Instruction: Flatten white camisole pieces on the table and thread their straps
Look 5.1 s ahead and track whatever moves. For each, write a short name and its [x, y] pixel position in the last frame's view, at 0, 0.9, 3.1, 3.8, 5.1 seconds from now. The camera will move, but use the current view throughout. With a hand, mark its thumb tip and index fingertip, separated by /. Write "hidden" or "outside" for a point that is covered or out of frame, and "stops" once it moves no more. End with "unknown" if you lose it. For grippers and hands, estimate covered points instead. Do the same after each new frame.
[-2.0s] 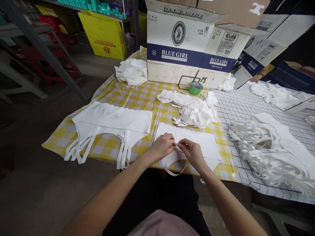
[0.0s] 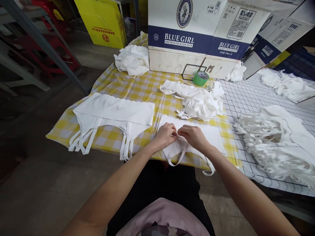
white camisole with straps: [191, 138] [192, 137] [99, 127] [118, 116] hidden
white camisole with straps: [184, 91] [184, 91] [184, 91] [184, 91] [200, 91]
left hand: [177, 137]/[177, 139] [178, 136]/[178, 138] [40, 91]/[38, 93] [86, 93]/[77, 93] [226, 27]/[229, 38]
right hand: [180, 133]/[178, 135] [185, 139]/[182, 138] [145, 114]/[149, 123] [156, 101]/[156, 99] unknown

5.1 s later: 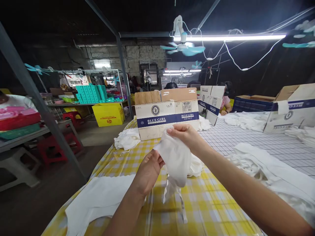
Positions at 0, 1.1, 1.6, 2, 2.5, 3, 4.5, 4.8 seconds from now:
white camisole with straps: [175, 159] [136, 216] [142, 195] [159, 191] [142, 196] [168, 214] outside outside
left hand: [159, 149]/[166, 146] [149, 182]/[142, 196] [105, 166]/[105, 169] [123, 165]/[122, 165] [132, 176]/[130, 184] [132, 200]/[135, 207] [173, 212]/[173, 222] [173, 212]/[172, 222]
right hand: [170, 130]/[174, 138] [165, 192]/[159, 189] [193, 184]/[189, 181] [198, 181]/[196, 181] [178, 180]/[176, 190] [195, 180]/[201, 188] [179, 216]/[173, 211] [180, 216]/[173, 211]

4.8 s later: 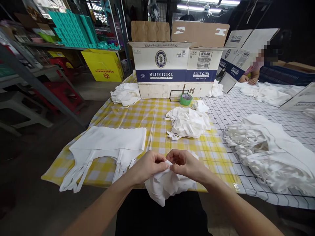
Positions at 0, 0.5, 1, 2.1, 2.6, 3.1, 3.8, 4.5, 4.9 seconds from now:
white camisole with straps: [167, 180] [167, 180] [170, 180] [173, 161] [196, 146] [203, 208] [178, 152] [181, 155] [175, 133]
left hand: [168, 165]/[166, 172] [167, 166]/[163, 172] [166, 167]/[166, 170] [145, 152]/[137, 154] [118, 122]/[118, 128] [103, 144]/[93, 156] [151, 153]/[147, 156] [147, 151]/[148, 152] [177, 149]/[174, 140]
right hand: [174, 168]/[168, 164] [173, 167]/[167, 162] [174, 161]/[175, 164] [206, 150]/[211, 154] [289, 132]/[277, 139] unknown

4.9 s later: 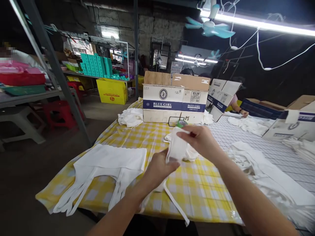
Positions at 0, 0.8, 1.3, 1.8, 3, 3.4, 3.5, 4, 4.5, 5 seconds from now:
white camisole with straps: [176, 149] [226, 216] [179, 189] [179, 179] [176, 178] [177, 177] [177, 178] [181, 176] stops
left hand: [177, 162]/[175, 156] [146, 167]/[143, 168] [156, 166]/[155, 169] [158, 160]/[156, 157] [205, 199]/[210, 188] [206, 199]/[211, 189] [206, 199]/[211, 189] [250, 225]/[254, 209] [274, 222]/outside [234, 208]/[234, 214]

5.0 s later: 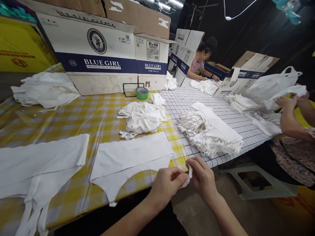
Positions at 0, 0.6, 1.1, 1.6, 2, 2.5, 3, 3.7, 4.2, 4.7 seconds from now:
white camisole with straps: [132, 161] [132, 158] [132, 158] [132, 158] [131, 158] [133, 157] [137, 160] [136, 164] [133, 167] [117, 178]
left hand: [184, 173]/[184, 177] [152, 156]/[154, 158] [154, 154]/[155, 156] [154, 155]/[154, 157] [152, 156]/[153, 160] [150, 165]/[156, 158] [144, 163]/[147, 150] [121, 173]/[125, 157] [120, 173]/[124, 158] [124, 187]/[135, 170]
right hand: [192, 167]/[185, 164] [163, 154]/[161, 155] [161, 152]/[156, 153] [161, 152]/[156, 153] [158, 153]/[153, 155] [168, 165]/[163, 166] [183, 195]/[182, 187] outside outside [190, 223]/[168, 217]

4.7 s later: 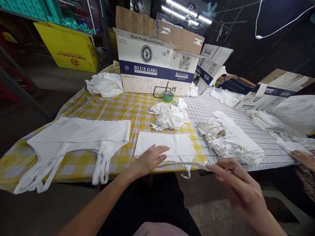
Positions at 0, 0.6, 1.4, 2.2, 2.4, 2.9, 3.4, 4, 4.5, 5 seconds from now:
white camisole with straps: [165, 147] [159, 143] [164, 146] [164, 146] [164, 146] [164, 146] [164, 145] [165, 147] [167, 137] [179, 108]
left hand: [166, 156]/[171, 148] [186, 139]/[191, 152] [154, 156]/[154, 153] [156, 151]/[156, 152] [157, 150]/[156, 152] [157, 150]/[156, 152] [151, 154]/[157, 152] [143, 136]/[138, 136] [147, 125]/[145, 126] [147, 89]/[145, 90]
right hand: [222, 178]/[209, 167] [190, 143]/[186, 133] [162, 150]/[162, 152] [158, 148]/[157, 149] [157, 149]/[156, 149] [161, 150]/[158, 151] [166, 155]/[159, 153] [190, 141]/[191, 140] [193, 131]/[193, 129] [218, 103]/[215, 102]

